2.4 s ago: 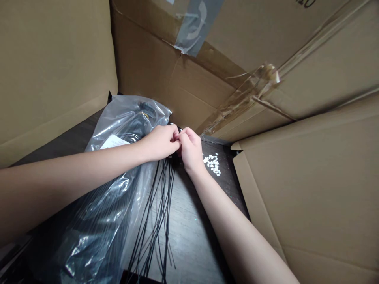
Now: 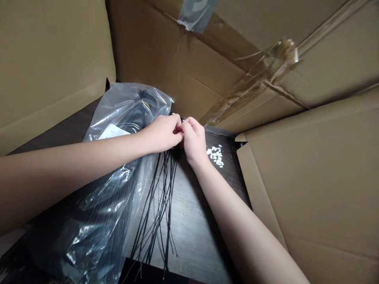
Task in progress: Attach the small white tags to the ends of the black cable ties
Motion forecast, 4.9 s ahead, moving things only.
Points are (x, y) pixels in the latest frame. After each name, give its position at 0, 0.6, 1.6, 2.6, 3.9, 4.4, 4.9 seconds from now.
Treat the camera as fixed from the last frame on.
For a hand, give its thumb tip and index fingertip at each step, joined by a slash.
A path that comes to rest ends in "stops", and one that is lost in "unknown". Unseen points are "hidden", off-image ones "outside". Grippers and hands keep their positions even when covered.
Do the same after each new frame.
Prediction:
left hand: (179, 134)/(179, 134) (180, 134)/(179, 133) (179, 135)/(179, 133) (183, 127)/(182, 130) (181, 124)/(181, 128) stops

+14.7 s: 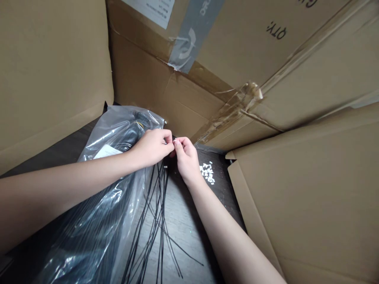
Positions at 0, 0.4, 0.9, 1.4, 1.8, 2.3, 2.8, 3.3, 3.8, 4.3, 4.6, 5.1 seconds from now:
left hand: (171, 146)/(170, 151) (172, 146)/(169, 150) (171, 143)/(168, 149) (170, 144)/(168, 149) (171, 144)/(170, 149) (171, 144)/(171, 150) (171, 147)/(170, 151) (171, 147)/(172, 153) (177, 135)/(172, 151) (175, 130)/(172, 146) (173, 123)/(175, 134) (181, 147)/(180, 154)
right hand: (175, 139)/(173, 145) (173, 139)/(172, 144) (171, 141)/(170, 145) (171, 141)/(170, 145) (172, 140)/(172, 145) (174, 140)/(173, 145) (175, 143)/(173, 148) (183, 143)/(183, 145) (186, 132)/(186, 142) (212, 137)/(210, 150) (200, 144)/(199, 149) (201, 142)/(192, 145)

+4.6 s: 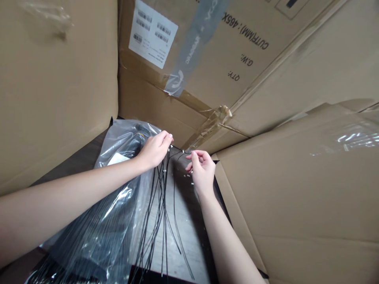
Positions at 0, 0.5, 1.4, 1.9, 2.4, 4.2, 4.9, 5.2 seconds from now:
bunch of black cable ties: (158, 205) (157, 204) (159, 200) (159, 202) (159, 200) (163, 205) (165, 197) (165, 198)
small white tag: (165, 170) (165, 170) (169, 163) (180, 156) hidden hidden hidden hidden
left hand: (171, 135)/(172, 143) (177, 153)/(177, 159) (164, 145)/(168, 141) (175, 159)/(171, 166) (175, 155)/(170, 162) (172, 171)/(173, 166) stops
right hand: (192, 150)/(191, 154) (192, 149)/(186, 151) (170, 162)/(169, 165) (182, 154)/(182, 156) (177, 153)/(178, 152) unknown

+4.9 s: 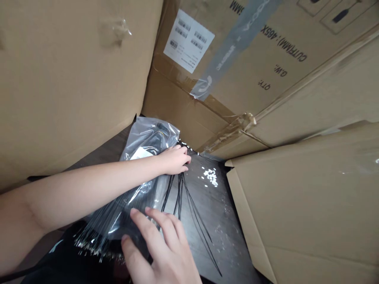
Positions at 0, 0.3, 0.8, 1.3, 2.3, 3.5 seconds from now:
right hand: (127, 238)/(122, 221) (122, 240)/(115, 227) (117, 230)/(117, 223) (115, 232)/(119, 239) (119, 235)/(115, 246) (122, 237)/(122, 255)

